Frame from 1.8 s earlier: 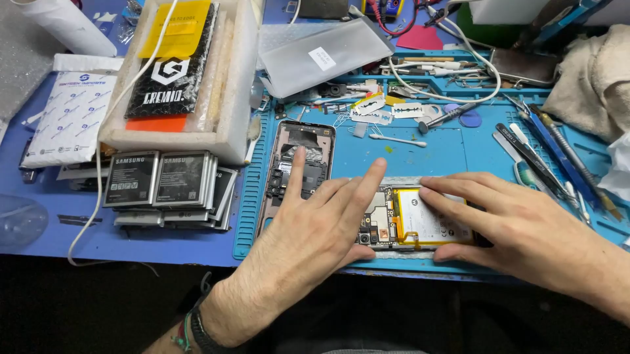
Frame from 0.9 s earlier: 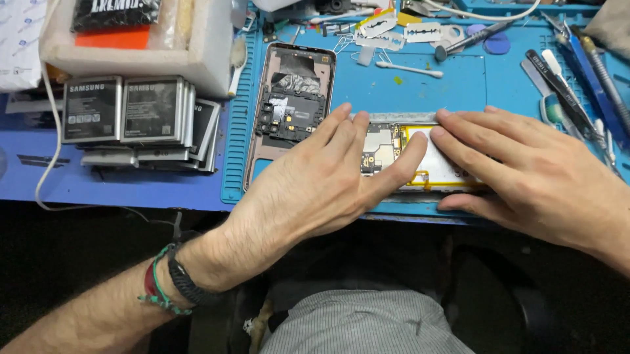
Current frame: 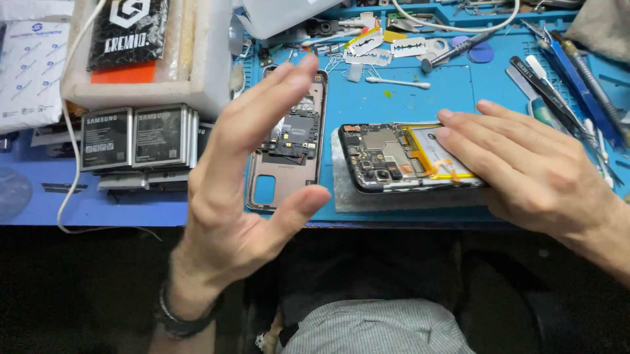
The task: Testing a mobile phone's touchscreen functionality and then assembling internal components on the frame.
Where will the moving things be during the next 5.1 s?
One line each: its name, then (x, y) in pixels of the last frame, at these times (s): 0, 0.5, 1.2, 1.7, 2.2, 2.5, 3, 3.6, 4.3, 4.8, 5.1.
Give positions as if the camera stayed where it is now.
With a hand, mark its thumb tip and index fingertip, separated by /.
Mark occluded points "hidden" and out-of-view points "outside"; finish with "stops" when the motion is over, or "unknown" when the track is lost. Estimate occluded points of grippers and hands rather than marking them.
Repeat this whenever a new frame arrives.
black Motorola smartphone with exposed back: (421, 155) (451, 127) (413, 140) (409, 119) (419, 106) (417, 106) (430, 100) (438, 96) (439, 87) (440, 91) (437, 91)
left hand: (324, 188)/(296, 85) (472, 183)/(455, 93) (446, 160)/(417, 127) (451, 123)/(429, 114) (461, 94)/(446, 80) (454, 91)/(441, 76) (452, 85)/(444, 55) (448, 74)/(446, 54) (450, 79)/(439, 49) stops
right hand: (480, 157)/(443, 133) (476, 181)/(479, 179) (427, 180)/(425, 147) (457, 151)/(486, 126) (463, 118)/(485, 100) (461, 119)/(476, 98) (478, 100)/(496, 87) (490, 84)/(499, 73) (491, 78)/(503, 65) (488, 82)/(495, 69) (484, 84)/(494, 70)

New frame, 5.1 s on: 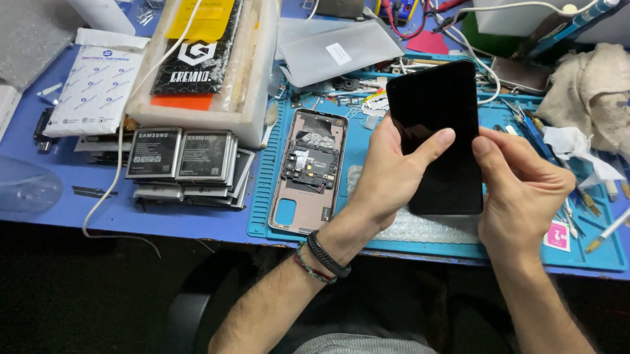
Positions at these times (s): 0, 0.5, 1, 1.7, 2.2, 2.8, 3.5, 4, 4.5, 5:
black Motorola smartphone with exposed back: (439, 141) (439, 139) (439, 139) (440, 142) (441, 144) (434, 137) (445, 137) (443, 135) (423, 142) (421, 147)
left hand: (450, 131)/(443, 108) (449, 133)/(439, 111) (449, 133)/(436, 107) (407, 113)/(410, 94) (435, 135)/(433, 105) (424, 125)/(416, 90) (445, 134)/(437, 111) (398, 118)/(400, 98) (391, 120)/(386, 108) (391, 125)/(391, 113)
right hand: (475, 139)/(483, 129) (478, 139)/(485, 131) (477, 139)/(484, 130) (481, 134)/(488, 128) (481, 139)/(490, 131) (449, 186)/(453, 179) (445, 182)/(458, 154) (437, 183)/(451, 158) (420, 186)/(435, 168) (440, 198)/(501, 125)

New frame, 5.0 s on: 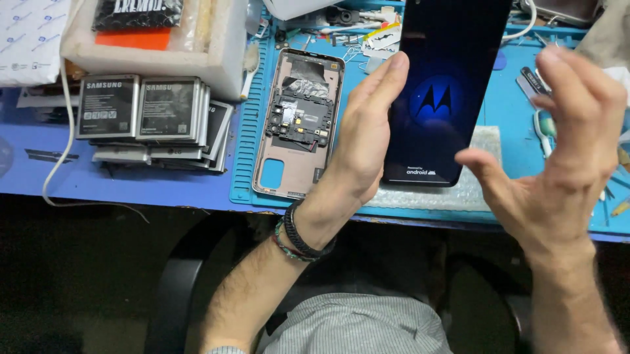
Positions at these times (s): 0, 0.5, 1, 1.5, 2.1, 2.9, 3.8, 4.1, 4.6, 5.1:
left hand: (401, 63)/(400, 50) (396, 57)/(402, 45) (395, 63)/(402, 38) (400, 66)/(393, 54) (400, 65)/(394, 54) (400, 64)/(395, 56) (403, 66)/(393, 60) (401, 68)/(394, 63) stops
right hand: (457, 156)/(548, 57) (439, 210)/(449, 207) (519, 112)/(516, 115) (492, 117)/(500, 125) (476, 121)/(482, 130) (475, 127)/(486, 124) (487, 122)/(488, 122) (498, 126)/(489, 120) (490, 124)/(489, 120) (498, 128)/(490, 122)

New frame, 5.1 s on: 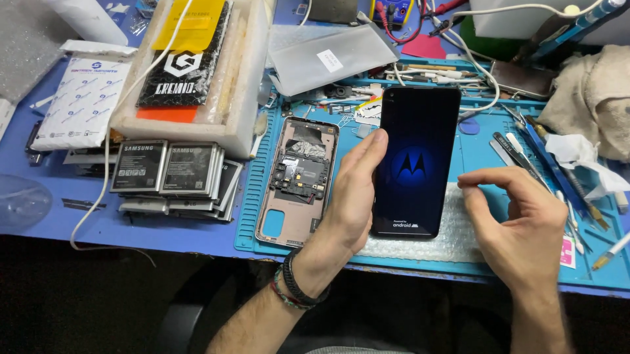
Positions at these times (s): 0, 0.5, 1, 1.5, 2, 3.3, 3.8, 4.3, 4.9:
right hand: (470, 185)/(462, 181) (468, 184)/(459, 180) (468, 183)/(459, 180) (466, 179)/(462, 173) (458, 182)/(454, 183) stops

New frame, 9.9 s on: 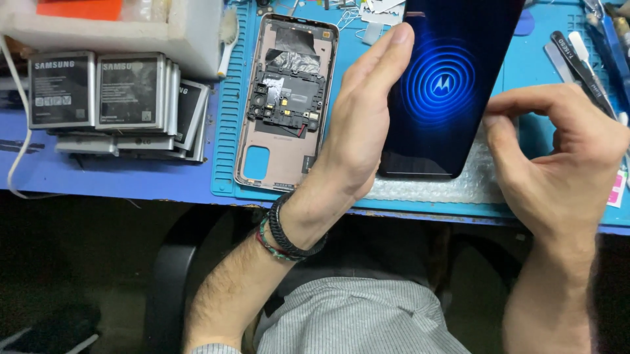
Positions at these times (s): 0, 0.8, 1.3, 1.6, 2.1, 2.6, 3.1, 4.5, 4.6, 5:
black Motorola smartphone with exposed back: (443, 79) (439, 67) (434, 60) (438, 65) (439, 66) (443, 73) (446, 75) stops
left hand: (405, 38)/(404, 19) (394, 38)/(391, 26) (395, 43)/(383, 27) (399, 44)/(390, 30) (400, 46)/(393, 30) (405, 45)/(403, 26) (406, 45)/(407, 27) (408, 43)/(405, 28) (407, 42)/(410, 25) (410, 43)/(411, 26)

